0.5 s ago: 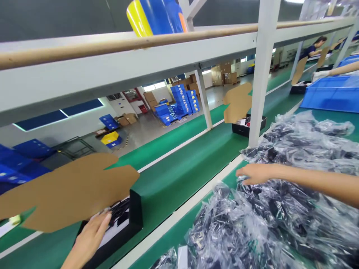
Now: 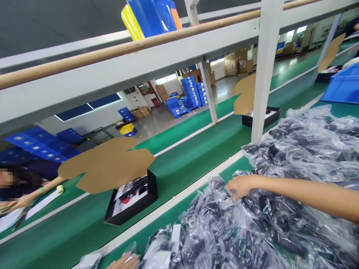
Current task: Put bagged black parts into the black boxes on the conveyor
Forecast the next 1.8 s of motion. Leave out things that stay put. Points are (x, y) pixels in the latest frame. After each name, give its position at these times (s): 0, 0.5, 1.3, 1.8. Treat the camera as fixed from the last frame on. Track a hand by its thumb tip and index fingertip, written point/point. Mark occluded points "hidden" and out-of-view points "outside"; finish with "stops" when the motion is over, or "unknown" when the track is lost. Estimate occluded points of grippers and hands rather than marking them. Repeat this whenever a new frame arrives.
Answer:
bagged black adapter: hidden (223, 198) outside outside
right hand: (237, 200)/(233, 196) (221, 198)/(221, 203) (212, 255)/(211, 258) (174, 232)/(180, 222)

